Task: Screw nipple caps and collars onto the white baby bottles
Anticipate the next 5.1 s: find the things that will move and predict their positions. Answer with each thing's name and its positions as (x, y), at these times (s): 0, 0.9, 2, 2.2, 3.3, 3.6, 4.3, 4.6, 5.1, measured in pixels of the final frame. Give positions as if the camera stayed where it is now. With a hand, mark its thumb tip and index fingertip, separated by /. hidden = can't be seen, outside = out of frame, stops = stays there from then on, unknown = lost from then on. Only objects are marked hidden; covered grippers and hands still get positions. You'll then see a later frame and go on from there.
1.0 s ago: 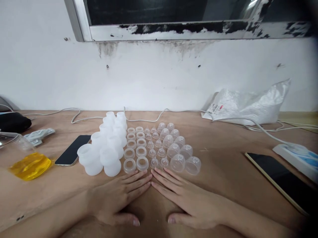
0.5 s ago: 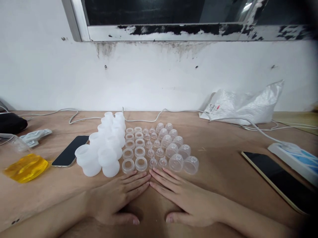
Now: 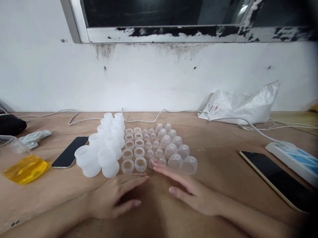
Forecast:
translucent screw collar ring: (141, 165) (141, 163) (146, 145) (144, 144) (151, 147) (151, 147) (151, 146) (152, 141) (151, 140)
clear silicone nipple: (152, 163) (152, 163) (159, 141) (161, 140) (152, 147) (151, 147) (152, 145) (152, 140) (151, 138)
left hand: (137, 203)/(150, 178) (142, 180)/(142, 179) (143, 145)/(146, 147) (140, 144)/(144, 146) (150, 149)/(149, 149) (150, 147)/(148, 145) (153, 145)/(150, 145) (153, 140)/(150, 141) (153, 143)/(146, 140)
right hand: (168, 190)/(154, 168) (153, 167)/(155, 156) (160, 140)/(156, 136) (161, 139)/(155, 134) (155, 145)/(151, 145) (152, 146)/(152, 137) (150, 142)/(148, 142) (151, 139)/(150, 137) (153, 142)/(155, 137)

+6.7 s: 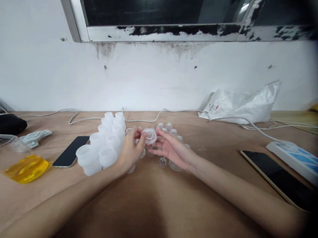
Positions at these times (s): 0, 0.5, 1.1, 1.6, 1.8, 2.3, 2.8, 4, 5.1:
translucent screw collar ring: (150, 136) (159, 135) (162, 148) (163, 148) (161, 150) (161, 130) (163, 135) (161, 139) (164, 133)
clear silicone nipple: (150, 136) (160, 132) (164, 146) (165, 146) (163, 148) (167, 129) (168, 133) (168, 138) (171, 133)
white baby bottle: (108, 158) (108, 158) (108, 158) (108, 158) (108, 158) (128, 143) (145, 148) (147, 142) (146, 137)
left hand: (147, 133)/(146, 137) (150, 148)/(147, 134) (149, 197)/(155, 197) (112, 159)/(101, 147) (113, 158)/(102, 149) (139, 121)/(140, 121) (155, 153)/(157, 133) (149, 151)/(144, 136) (144, 146)/(145, 131)
right hand: (155, 130)/(151, 134) (163, 134)/(160, 135) (166, 150)/(159, 144) (166, 149)/(159, 143) (165, 152)/(158, 145) (164, 136)/(161, 124) (165, 140)/(159, 127) (163, 147)/(160, 132) (166, 140)/(163, 127)

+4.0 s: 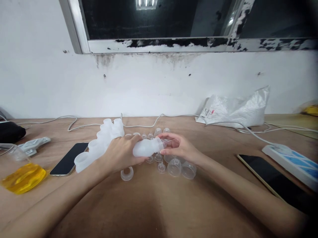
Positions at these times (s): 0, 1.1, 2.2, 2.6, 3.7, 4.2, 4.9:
translucent screw collar ring: (158, 145) (160, 139) (162, 139) (163, 138) (162, 141) (161, 144) (162, 146)
clear silicone nipple: (165, 143) (168, 139) (169, 139) (170, 138) (169, 141) (168, 142) (168, 146)
white baby bottle: (145, 148) (143, 143) (144, 139) (144, 136) (144, 140) (142, 145) (143, 146)
left hand: (146, 157)/(141, 142) (142, 153)/(142, 137) (142, 148)/(145, 131) (144, 145)/(142, 126) (141, 136)/(139, 127) (143, 143)/(142, 128) (146, 154)/(145, 138)
right hand: (160, 153)/(157, 138) (163, 146)/(160, 133) (162, 144)/(159, 134) (163, 143)/(161, 132) (162, 148)/(161, 136) (162, 151)/(161, 136) (159, 156)/(160, 141)

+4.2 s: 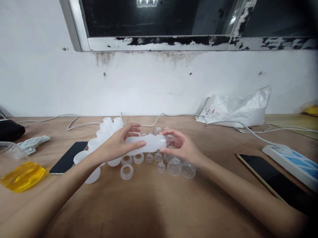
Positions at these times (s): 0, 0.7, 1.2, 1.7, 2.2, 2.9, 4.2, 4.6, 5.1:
translucent screw collar ring: (161, 143) (162, 145) (153, 140) (154, 135) (150, 130) (158, 140) (194, 112) (196, 119) (193, 119)
clear silicone nipple: (169, 141) (169, 146) (159, 139) (160, 134) (156, 129) (165, 138) hidden hidden hidden
white baby bottle: (143, 144) (143, 145) (135, 144) (135, 141) (132, 138) (138, 143) (188, 120) (193, 128) (190, 128)
clear dome cap: (188, 170) (188, 170) (188, 170) (197, 136) (168, 129) (165, 138) (198, 107) (198, 115) (196, 115)
left hand: (143, 142)/(142, 127) (147, 153)/(145, 137) (136, 148)/(135, 139) (137, 144)/(136, 136) (132, 139)/(134, 131) (139, 144)/(137, 139) (150, 212)/(162, 197) (150, 212)/(161, 203) (151, 211)/(160, 207)
right hand: (162, 151)/(162, 135) (160, 155)/(161, 140) (191, 160)/(187, 149) (204, 139)/(200, 130) (175, 133)/(171, 125) (169, 145)/(164, 131) (196, 110)/(196, 102) (194, 116)/(195, 110) (192, 117)/(194, 110)

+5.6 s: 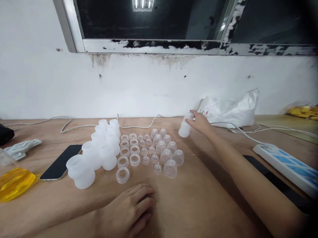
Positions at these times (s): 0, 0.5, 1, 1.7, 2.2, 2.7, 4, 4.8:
translucent screw collar ring: (123, 175) (123, 175) (123, 175) (123, 175) (123, 175) (124, 174) (138, 148) (140, 145)
clear silicone nipple: (158, 169) (158, 169) (158, 169) (158, 169) (158, 169) (158, 169) (154, 138) (149, 141)
left hand: (148, 216)/(157, 209) (146, 215)/(154, 188) (140, 230)/(150, 185) unknown
right hand: (186, 119)/(189, 111) (168, 141)/(165, 111) (157, 217)/(145, 184) unknown

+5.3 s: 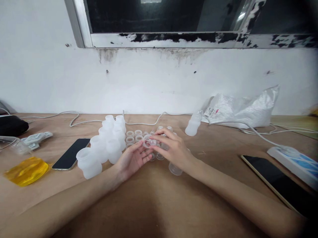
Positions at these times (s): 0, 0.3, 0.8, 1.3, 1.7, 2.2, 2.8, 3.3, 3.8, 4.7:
clear silicone nipple: (154, 141) (153, 142) (153, 140) (151, 143) (149, 139) (149, 138) (149, 134) (150, 136) (151, 141) (149, 139)
left hand: (144, 141)/(149, 141) (146, 142)/(148, 142) (147, 136)/(153, 137) (153, 140)/(154, 142) (151, 138)/(150, 137) (150, 143)/(146, 140) (149, 143)/(147, 137) (150, 138)/(147, 136) (151, 138)/(149, 142) (151, 144)/(147, 137)
right hand: (152, 145)/(148, 140) (152, 146)/(148, 139) (154, 137)/(151, 138) (151, 139)/(154, 141) (150, 140)/(152, 135) (152, 142)/(154, 139) (151, 143)/(154, 139) (150, 137)/(154, 136) (151, 138)/(155, 141) (151, 137)/(150, 142)

